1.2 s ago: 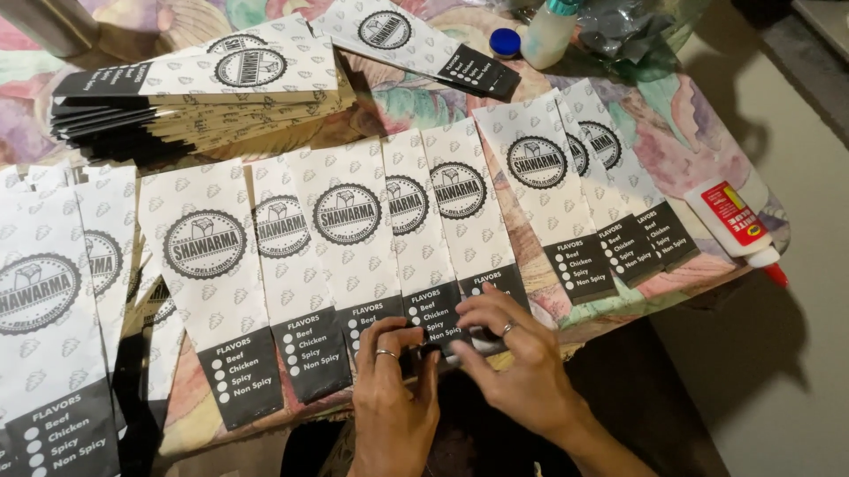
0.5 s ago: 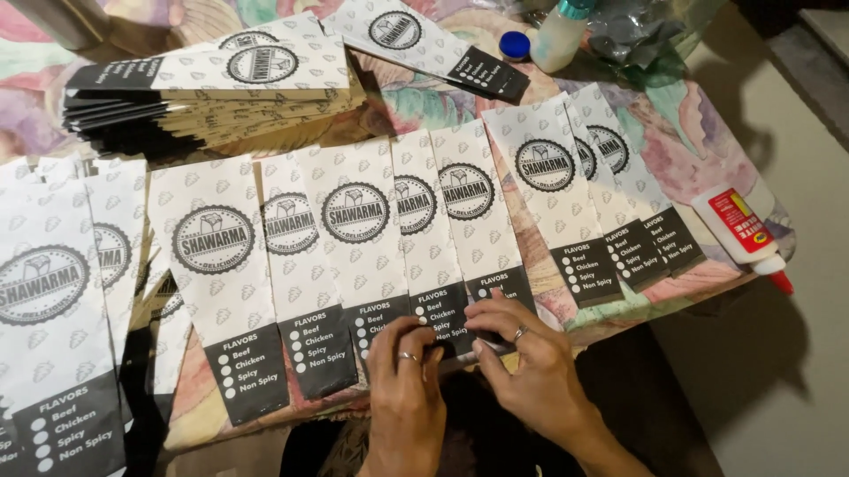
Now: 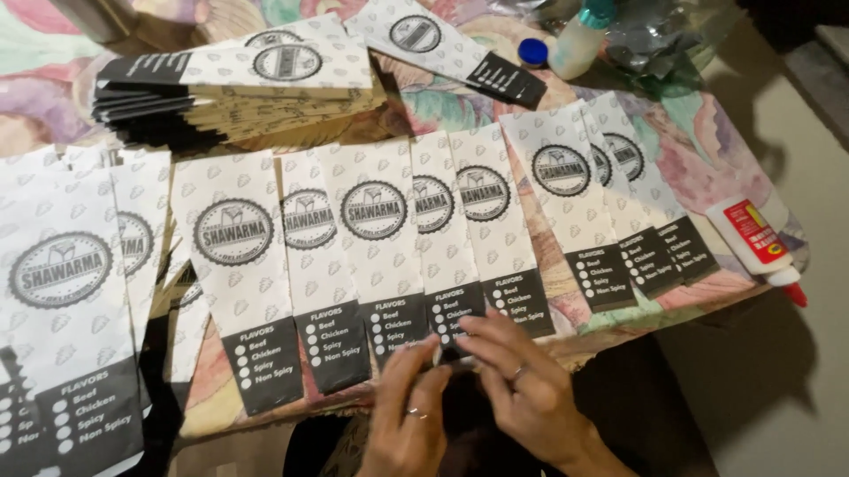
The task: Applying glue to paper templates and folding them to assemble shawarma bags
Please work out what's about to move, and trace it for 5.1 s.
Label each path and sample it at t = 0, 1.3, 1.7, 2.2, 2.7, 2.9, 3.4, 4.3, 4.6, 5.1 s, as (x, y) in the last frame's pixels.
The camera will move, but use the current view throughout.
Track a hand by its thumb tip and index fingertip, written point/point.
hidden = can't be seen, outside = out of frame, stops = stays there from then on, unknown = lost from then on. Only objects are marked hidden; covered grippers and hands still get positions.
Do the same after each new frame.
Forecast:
left hand: (442, 375)/(445, 366) (395, 364)/(384, 369) (376, 362)/(383, 353) (387, 361)/(393, 351) (334, 403)/(319, 381) (331, 405)/(318, 383) (337, 409)/(327, 391) (338, 374)/(314, 358) (312, 396)/(312, 376) (247, 423)/(234, 403)
right hand: (477, 353)/(462, 334) (427, 362)/(434, 361) (437, 356)/(429, 353) (415, 362)/(422, 343) (410, 365)/(400, 338) (374, 387)/(363, 363) (366, 390)/(363, 380) (372, 369)/(362, 365) (370, 375)/(361, 365) (284, 418)/(270, 395)

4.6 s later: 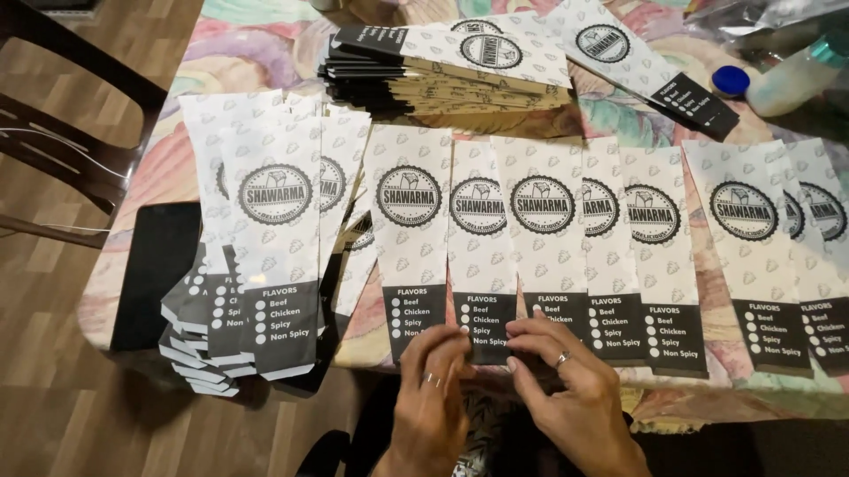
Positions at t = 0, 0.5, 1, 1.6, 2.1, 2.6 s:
shawarma paper bag: (411, 241) (409, 242) (416, 243) (416, 242) (389, 231) (380, 233)
left hand: (458, 363)/(464, 345) (397, 369)/(393, 347) (395, 358)/(393, 356) (386, 353)/(392, 335) (331, 329)/(352, 324) (398, 311)/(355, 261)
right hand: (510, 360)/(507, 348) (430, 374)/(427, 350) (434, 359)/(435, 353) (432, 352)/(430, 341) (443, 344)/(439, 335) (711, 297)/(745, 265)

